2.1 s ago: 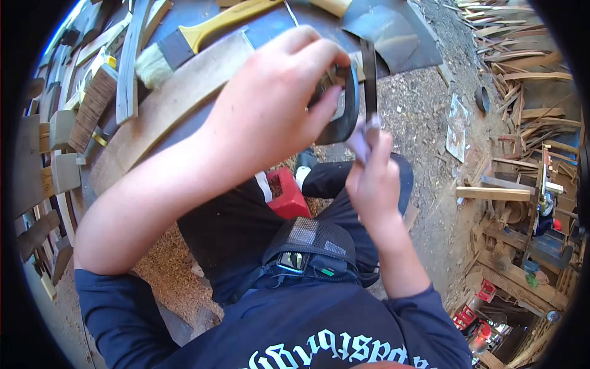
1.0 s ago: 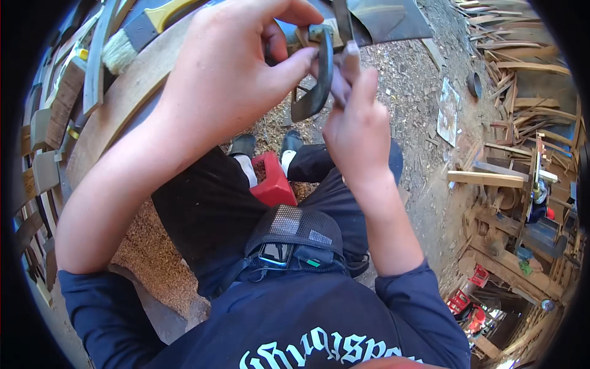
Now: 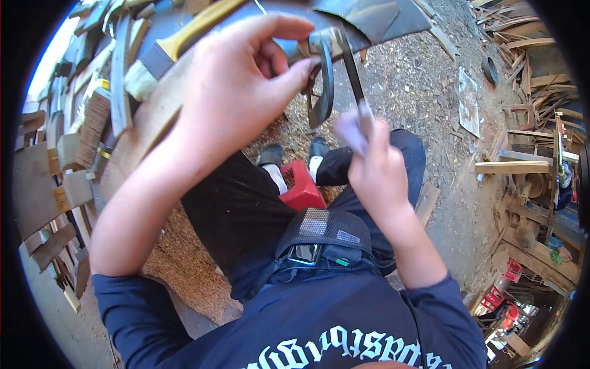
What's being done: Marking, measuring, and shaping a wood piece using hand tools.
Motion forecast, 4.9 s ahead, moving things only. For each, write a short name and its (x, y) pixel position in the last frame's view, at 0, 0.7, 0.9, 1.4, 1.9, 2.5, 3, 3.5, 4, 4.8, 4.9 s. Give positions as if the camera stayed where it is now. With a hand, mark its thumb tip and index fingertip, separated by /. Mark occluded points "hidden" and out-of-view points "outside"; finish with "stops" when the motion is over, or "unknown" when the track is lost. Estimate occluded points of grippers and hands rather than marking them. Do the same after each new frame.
flat metal file with cloth-wrapped handle: (363, 106) (406, 137) (407, 133) (406, 135) (404, 136) (390, 139) (390, 136) stops
yellow-handled paintbrush: (173, 46) (173, 46) (173, 46) outside (253, 52) (169, 86) (232, 47) (298, 34) outside outside outside
dark sandpaper sheet: (380, 18) (380, 18) (380, 18) (380, 18) (380, 18) (380, 18) (380, 18) (380, 18) (380, 18) outside outside
left hand: (301, 66)/(305, 35) (157, 135)/(149, 126) (164, 61)/(149, 46) outside (273, 46)/(241, 42) (203, 70)/(186, 86) (253, 41)/(228, 53) (308, 14)/(279, 4) (391, 26)/(354, 15) (388, 8)/outside (376, 6)/outside
right hand: (364, 146)/(366, 118) (397, 147)/(392, 147) (400, 143)/(394, 143) (398, 145)/(393, 145) (396, 146)/(391, 146) (385, 149)/(384, 147) stops

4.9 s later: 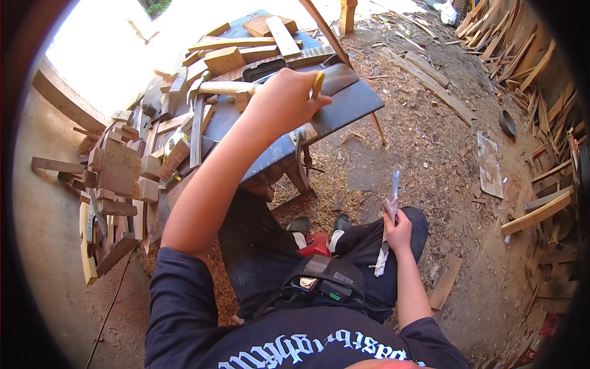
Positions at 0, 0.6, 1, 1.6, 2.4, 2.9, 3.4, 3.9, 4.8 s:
flat metal file with cloth-wrapped handle: (393, 203) (396, 203) (395, 203) (395, 202) (393, 201) (397, 199) (340, 158) (349, 160) (338, 140)
yellow-handled paintbrush: (317, 90) (314, 98) (318, 111) (314, 107) (301, 101) (297, 101) (289, 95) (300, 94) (292, 84)
left hand: (335, 103)/(317, 98) (327, 112)/(308, 112) (329, 123)/(310, 121) (325, 107)/(301, 114) (317, 134)/(299, 124) (310, 127)/(299, 122) (305, 105)/(308, 109) (311, 104)/(315, 108) (307, 83)/(305, 105)
right hand: (387, 215)/(389, 213) (388, 214)/(390, 216) (389, 214)/(390, 214) (388, 215)/(390, 216) (386, 214)/(388, 215) (390, 211)/(387, 213) (348, 190)/(348, 167) (353, 192)/(354, 169) (345, 180)/(346, 156)

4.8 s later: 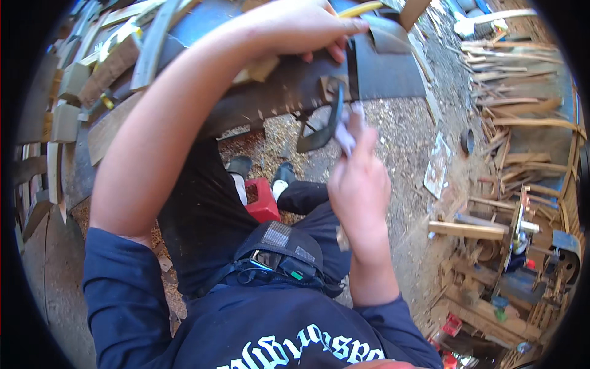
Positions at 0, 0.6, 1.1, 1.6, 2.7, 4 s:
flat metal file with cloth-wrapped handle: (356, 106) (353, 117) (356, 115) (355, 86) (362, 100) (356, 99)
yellow-handled paintbrush: (343, 14) (332, 18) (345, 25) (274, 67) (366, 24) (341, 13)
left hand: (369, 25)/(337, 46) (359, 39)/(334, 49) (380, 42)/(338, 53) (367, 46)/(352, 48) (372, 62)/(364, 52) (360, 49)/(355, 45)
right hand: (345, 155)/(359, 130) (344, 158)/(358, 134) (343, 154)/(357, 135) (348, 140)/(360, 117) (348, 153)/(363, 135) (344, 141)/(359, 117)

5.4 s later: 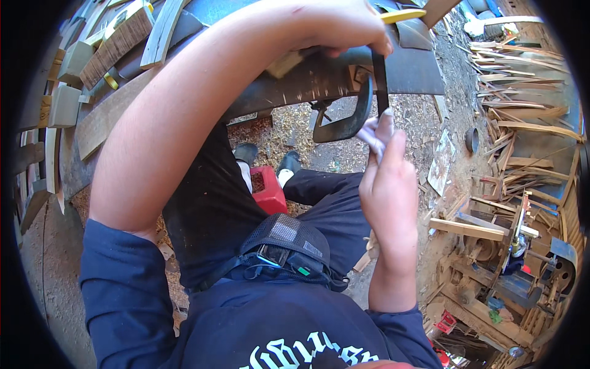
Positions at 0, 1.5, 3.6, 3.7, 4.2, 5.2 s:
flat metal file with cloth-wrapped handle: (385, 113) (395, 117) (375, 75) (373, 98) (377, 127) (377, 75)
yellow-handled paintbrush: (385, 18) (396, 22) (281, 49) (274, 61) (385, 30) (282, 36)
left hand: (388, 43)/(375, 40) (386, 42)/(369, 40) (403, 36)/(387, 36) (384, 44)/(369, 46) (392, 51)/(377, 53) (384, 28)/(369, 31)
right hand: (369, 147)/(384, 129) (381, 151)/(396, 117) (365, 141)/(380, 124) (361, 145)/(376, 127) (362, 155)/(377, 135) (364, 129)/(376, 114)

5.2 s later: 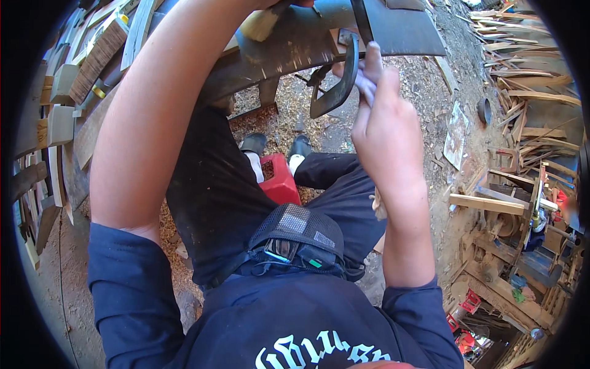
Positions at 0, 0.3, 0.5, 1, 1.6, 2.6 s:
flat metal file with cloth-wrapped handle: (372, 48) (370, 40) (384, 105) (373, 152) (392, 172) (393, 170)
yellow-handled paintbrush: (265, 20) (261, 20) (374, 6) (269, 28) (371, 12) (387, 29)
left hand: outside/(355, 3) outside (383, 30)/(368, 31) outside outside (424, 13)/(396, 14)
right hand: (366, 106)/(376, 89) (367, 97)/(377, 80) (369, 137)/(382, 110) (369, 182)/(377, 157) (385, 178)/(385, 176) (385, 177)/(383, 176)

